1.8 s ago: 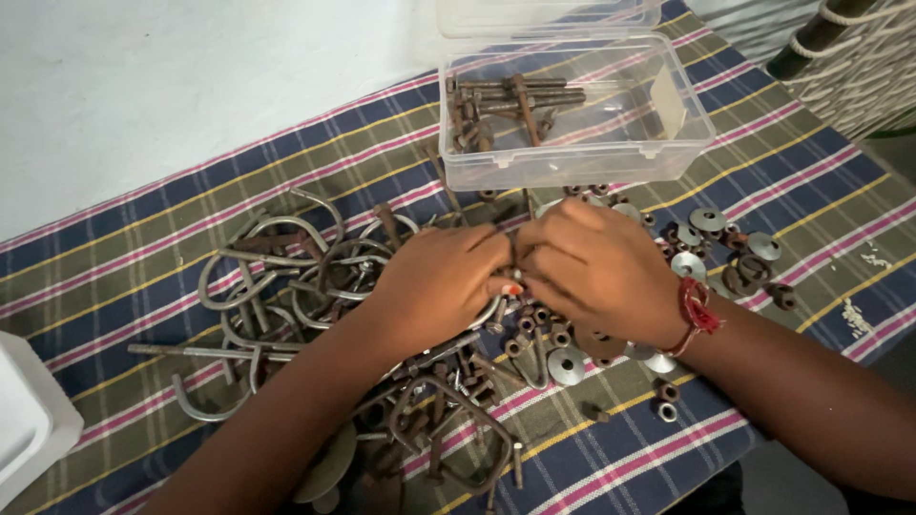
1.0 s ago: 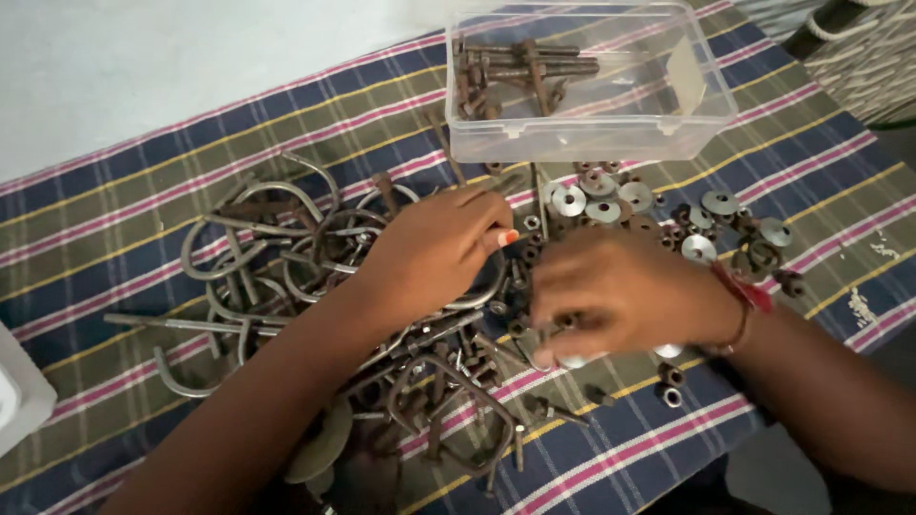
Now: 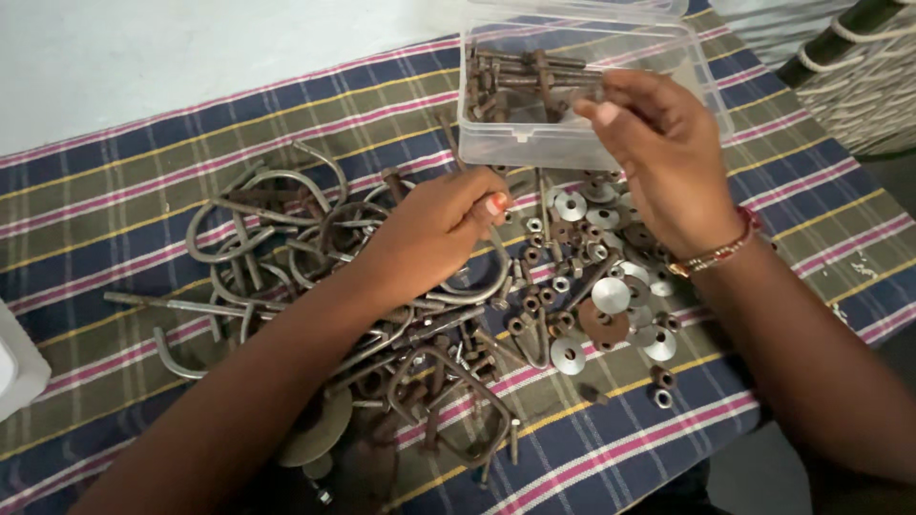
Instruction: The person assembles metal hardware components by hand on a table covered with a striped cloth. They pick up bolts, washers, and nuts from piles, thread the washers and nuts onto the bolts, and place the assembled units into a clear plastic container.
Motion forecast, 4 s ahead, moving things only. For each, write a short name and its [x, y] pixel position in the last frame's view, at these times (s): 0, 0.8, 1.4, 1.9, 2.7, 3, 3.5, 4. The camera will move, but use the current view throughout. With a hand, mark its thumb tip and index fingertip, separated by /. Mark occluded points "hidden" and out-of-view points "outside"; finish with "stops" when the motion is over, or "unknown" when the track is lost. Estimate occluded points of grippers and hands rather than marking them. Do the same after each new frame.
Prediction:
short steel bolt: hidden hidden hidden [543, 243] [543, 247] [539, 230] [539, 221] [534, 241]
left hand: [501, 203]/[501, 200] [497, 207]/[496, 210] [505, 211]/[505, 210] [528, 276]/[536, 240] [531, 264]/[538, 232] [527, 249]/[527, 225] [527, 236]/[525, 211] [512, 243]/[518, 210]
right hand: [608, 113]/[608, 78] [524, 334]/[525, 304] [532, 314]/[541, 295] [557, 271]/[560, 255] [547, 265]/[567, 252] [591, 323]/[600, 307] [639, 307]/[637, 295] [617, 241]/[606, 230]

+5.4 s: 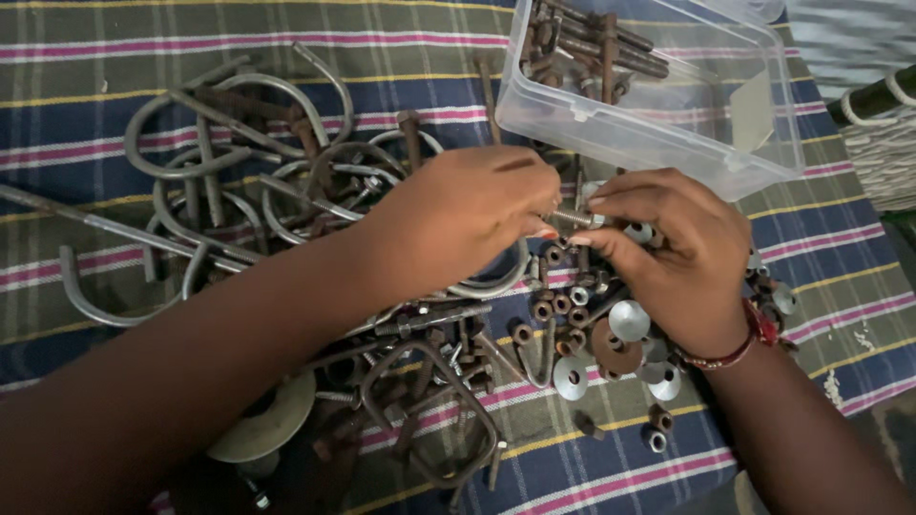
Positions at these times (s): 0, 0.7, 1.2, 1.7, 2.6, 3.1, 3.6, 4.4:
short steel bolt: [568, 216] [579, 228] [573, 230] [573, 220] [579, 229] [579, 243] [564, 225] [558, 216]
silver hex nut: [597, 220] [598, 231] [597, 232] [598, 226] [599, 233] [589, 231] [577, 229] hidden
left hand: [543, 234]/[538, 207] [532, 250]/[551, 232] [549, 244]/[547, 219] [547, 238]/[546, 213] [549, 251]/[548, 223] [534, 251]/[577, 223] [549, 243]/[551, 223] [537, 231]/[540, 214]
right hand: [574, 238]/[602, 204] [597, 214]/[594, 228] [585, 250]/[586, 207] [561, 290]/[595, 200] [585, 252]/[602, 225] [583, 247]/[585, 242] [602, 250]/[621, 175] [602, 351]/[587, 300]

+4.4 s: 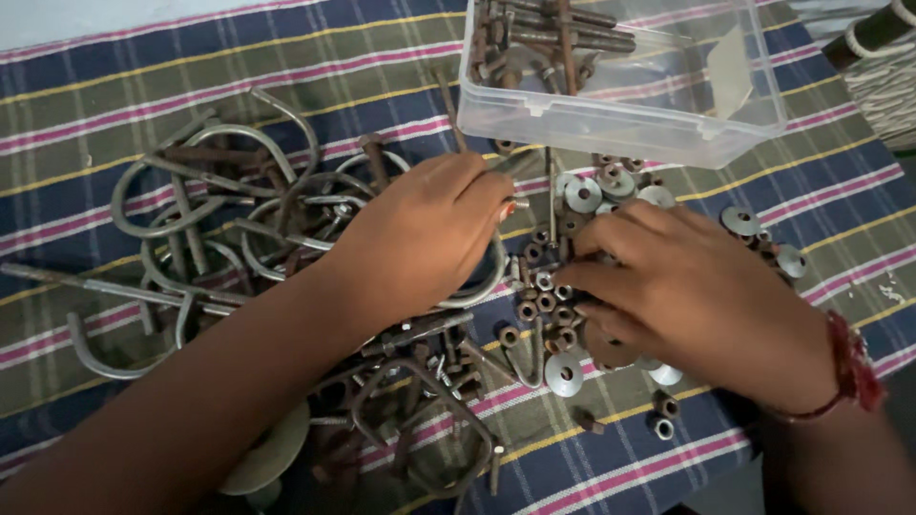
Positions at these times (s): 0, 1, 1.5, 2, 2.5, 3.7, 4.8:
short steel bolt: [518, 202] [542, 235] [544, 236] [553, 250] [545, 239] [539, 251] [542, 242]
silver hex nut: hidden [564, 236] [563, 244] [568, 254] [564, 240] [556, 254] hidden
silver hex nut: [663, 428] [663, 428] [663, 428] [663, 428] [663, 428] [663, 428] [682, 437]
left hand: [502, 220]/[499, 204] [519, 248]/[533, 225] [532, 252]/[533, 227] [525, 265]/[538, 240] [523, 263]/[535, 230] [523, 268]/[524, 244] [517, 254]/[528, 231]
right hand: [589, 328]/[566, 280] [563, 260]/[579, 224] [558, 260]/[577, 227] [569, 236]/[580, 255] [557, 280]/[558, 231] [554, 271]/[565, 243] [672, 462]/[644, 418]

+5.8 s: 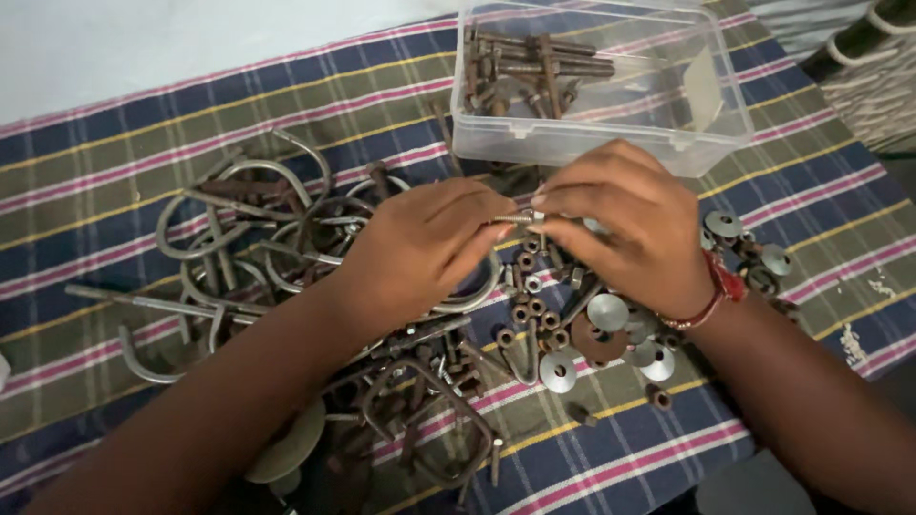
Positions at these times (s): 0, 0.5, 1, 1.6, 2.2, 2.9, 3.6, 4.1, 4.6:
short steel bolt: [512, 219] [521, 225] [523, 226] [508, 198] [520, 216] [523, 224] [513, 205] [505, 204] [511, 217]
silver hex nut: [537, 216] [542, 224] [536, 223] [510, 231] [543, 218] hidden hidden [529, 207] [532, 215]
left hand: [503, 234]/[504, 211] [515, 247]/[514, 216] [509, 253]/[516, 223] [499, 217]/[495, 199] [507, 236]/[508, 213] [515, 246]/[515, 215] [501, 224]/[501, 201] [496, 218]/[494, 203] [512, 235]/[508, 214]
right hand: [533, 237]/[545, 205] [530, 240]/[540, 214] [546, 232]/[541, 230] [514, 252]/[513, 219] [542, 229]/[549, 199] [542, 222]/[538, 211] [536, 228]/[533, 203] [532, 223]/[534, 190] [539, 220]/[537, 202]

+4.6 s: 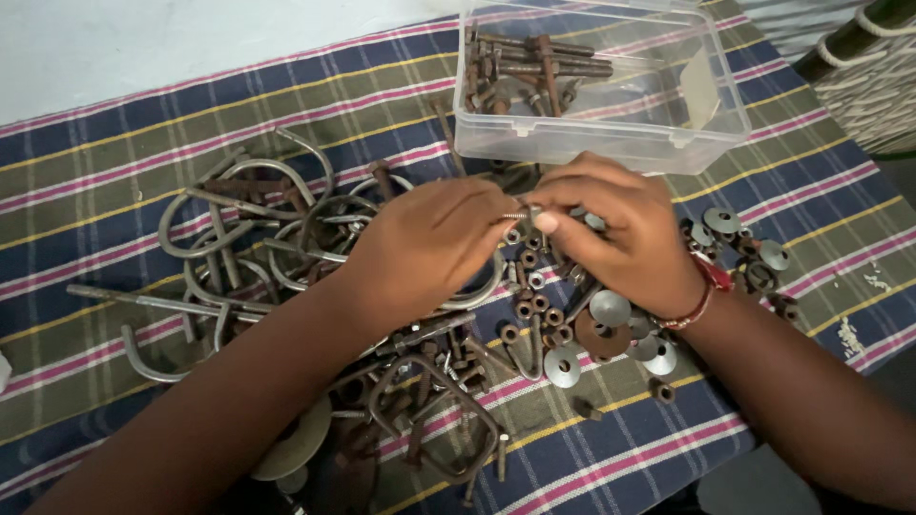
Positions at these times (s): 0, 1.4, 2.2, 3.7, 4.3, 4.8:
short steel bolt: [512, 215] [520, 227] [519, 228] [520, 237] stops
silver hex nut: [532, 213] hidden hidden [544, 245] hidden hidden
left hand: [513, 232]/[509, 211] [517, 249]/[520, 226] [508, 245]/[510, 225] [510, 248]/[508, 227] [517, 262]/[513, 243] [515, 262]/[512, 244]
right hand: [539, 217]/[538, 200] [533, 243]/[548, 213] [552, 236]/[540, 202] [549, 265]/[548, 235] [543, 246]/[541, 230] [537, 240]/[552, 250]

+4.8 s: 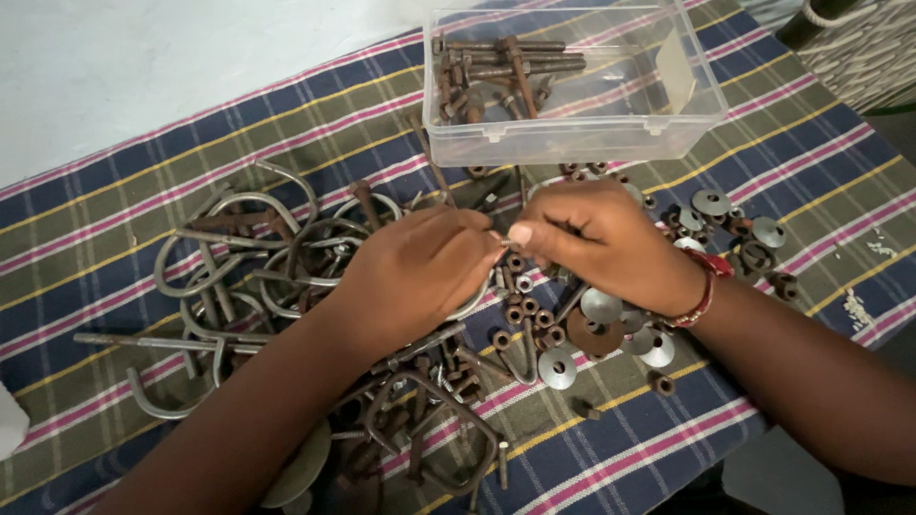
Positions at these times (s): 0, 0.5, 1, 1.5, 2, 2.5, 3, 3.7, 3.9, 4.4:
short steel bolt: [501, 242] [499, 239] [505, 246] [505, 226] [497, 219] [502, 220] [507, 232] [505, 237] [511, 245] [506, 238]
silver hex nut: hidden [518, 239] [553, 250] [587, 260] [618, 270] [589, 246] [555, 219] [527, 229] [535, 244] [529, 236]
left hand: [496, 261]/[488, 245] [496, 258]/[479, 244] [488, 269]/[484, 256] [495, 246]/[476, 237] [489, 239]/[465, 238] [491, 239]/[471, 235] [498, 251]/[473, 247] [502, 273]/[485, 253] [491, 271]/[489, 257] [487, 264]/[488, 247]
right hand: [515, 237]/[534, 245] [511, 265]/[515, 224] [519, 228]/[541, 256] [523, 245]/[525, 221] [621, 284]/[598, 263] [602, 284]/[607, 263] [563, 251]/[552, 214] [536, 245]/[530, 222] [538, 233]/[558, 243] [528, 254]/[534, 229]

